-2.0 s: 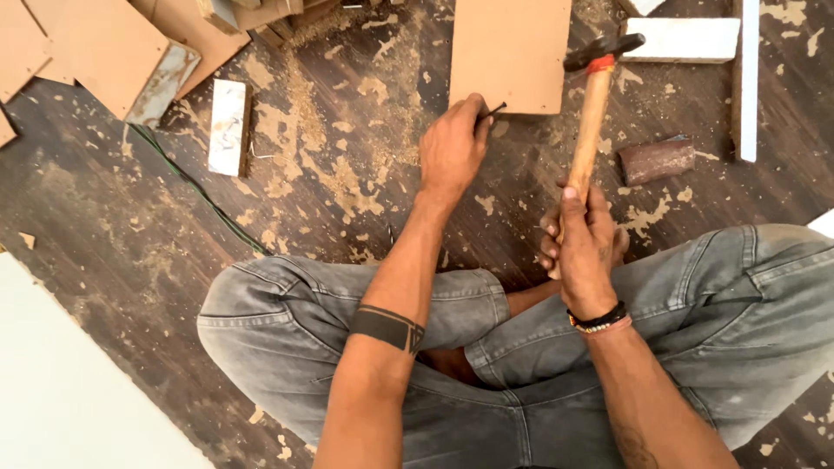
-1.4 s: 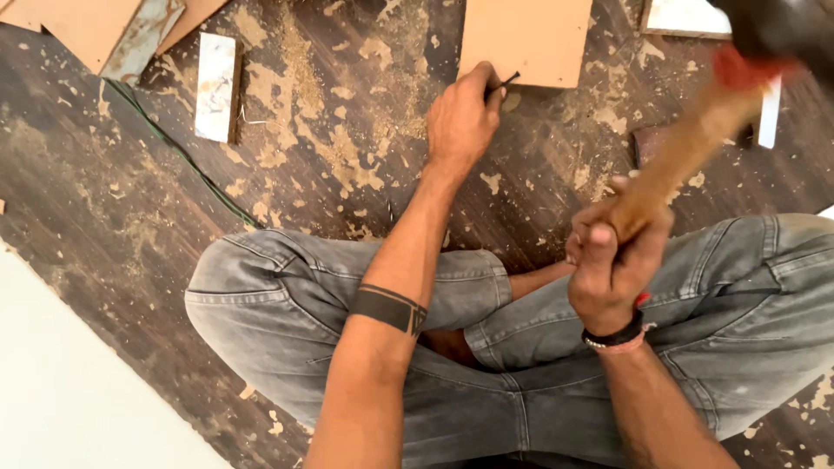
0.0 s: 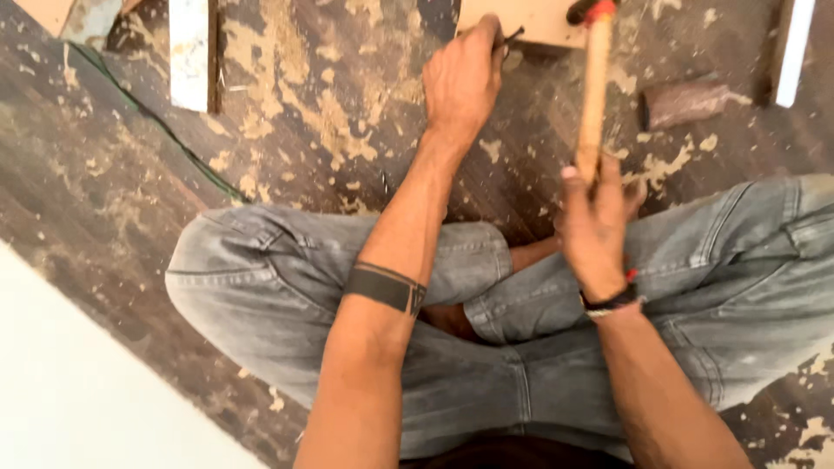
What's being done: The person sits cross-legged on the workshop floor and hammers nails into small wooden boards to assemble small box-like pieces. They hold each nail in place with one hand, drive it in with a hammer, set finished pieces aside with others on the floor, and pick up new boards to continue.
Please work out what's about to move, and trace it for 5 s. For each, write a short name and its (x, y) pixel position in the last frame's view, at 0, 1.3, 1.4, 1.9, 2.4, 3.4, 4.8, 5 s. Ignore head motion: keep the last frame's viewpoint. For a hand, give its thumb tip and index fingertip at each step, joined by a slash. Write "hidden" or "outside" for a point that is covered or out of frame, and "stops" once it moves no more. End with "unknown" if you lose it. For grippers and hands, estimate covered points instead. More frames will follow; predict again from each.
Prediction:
wooden-handled hammer with red collar: (594, 85) (603, 78) (600, 82) (601, 80) (566, 77) (561, 80) (570, 93) (586, 90)
three-sided wooden box frame: (528, 39) (520, 45) (517, 47) (521, 44) hidden hidden (505, 16) outside
thin tan panel with nail holes: (528, 18) (532, 28) (529, 30) (539, 34) (543, 29) (539, 32) (508, 5) outside
long dark metal nail: (512, 36) (466, 24) (467, 25) hidden hidden hidden outside (481, 7)
left hand: (502, 45)/(490, 40) (457, 34)/(450, 33) (459, 36)/(450, 34) (458, 37)/(447, 33) (471, 35)/(457, 32) (476, 32)/(460, 28) (482, 9)/outside (498, 31)/(498, 24)
right hand: (575, 170)/(583, 160) (572, 164)/(569, 152) (570, 165)/(567, 153) (567, 169)/(582, 138) (550, 173)/(568, 143) (556, 157)/(558, 143) (558, 144)/(543, 144) (568, 142)/(555, 144)

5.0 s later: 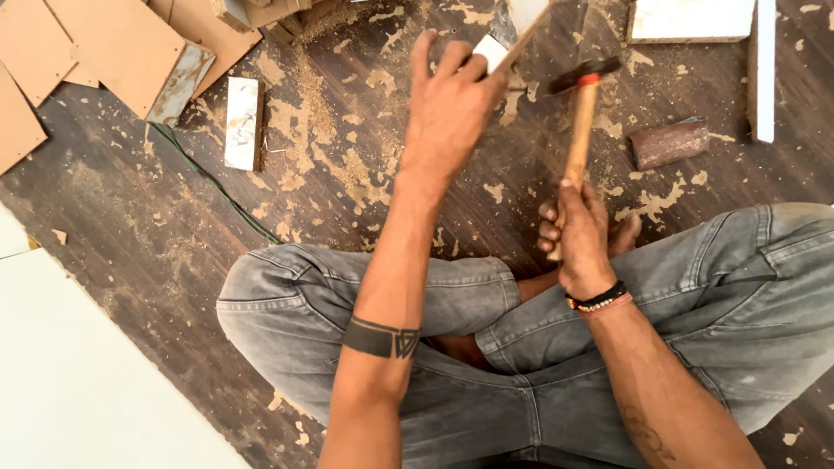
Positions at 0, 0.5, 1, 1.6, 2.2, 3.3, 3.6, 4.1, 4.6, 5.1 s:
wooden-handled hammer with red collar: (580, 137) (652, 134) (584, 139) (653, 112) (557, 130) (637, 101) (602, 109) (639, 99) (604, 179) (605, 176)
three-sided wooden box frame: (511, 36) (550, 100) (509, 132) (514, 130) (514, 104) (386, 22) outside outside stops
thin tan panel with nail holes: (525, 39) (553, 135) (510, 143) (517, 144) (516, 120) (525, 144) (525, 144) (535, 141) (550, 160) outside
long dark metal nail: (480, 74) (464, 99) (449, 122) (461, 133) (457, 114) hidden hidden hidden hidden hidden
left hand: (495, 93)/(495, 87) (502, 111)/(508, 122) (445, 128)/(449, 125) (478, 138)/(449, 151) (465, 118)/(450, 136) (366, 40)/(370, 59) outside (500, 150)/(468, 127) (525, 167)/(501, 161) outside/(334, 14)
right hand: (568, 183)/(557, 185) (619, 179)/(603, 179) (578, 181)/(560, 184) (596, 213)/(592, 193) (573, 224)/(580, 205) (639, 169)/(628, 173) (615, 176)/(605, 175) (636, 175)/(619, 177) (611, 206)/(582, 215) (611, 198)/(584, 205)

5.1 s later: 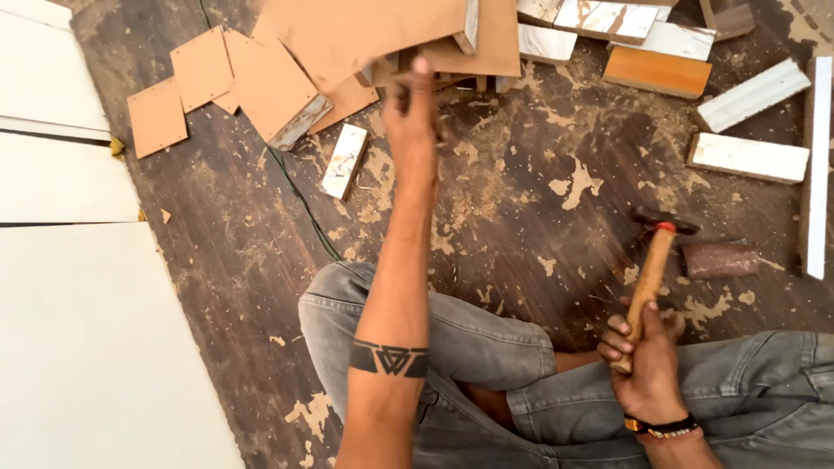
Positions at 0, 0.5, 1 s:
wooden-handled hammer with red collar: (649, 280) (562, 289) (537, 302)
thin tan panel with nail holes: (319, 33) (271, 51) (271, 51)
left hand: (429, 76)/(442, 97) (551, 212)/(526, 221) (534, 228)/(520, 230)
right hand: (652, 302)/(624, 303) (544, 325)/(548, 335) outside

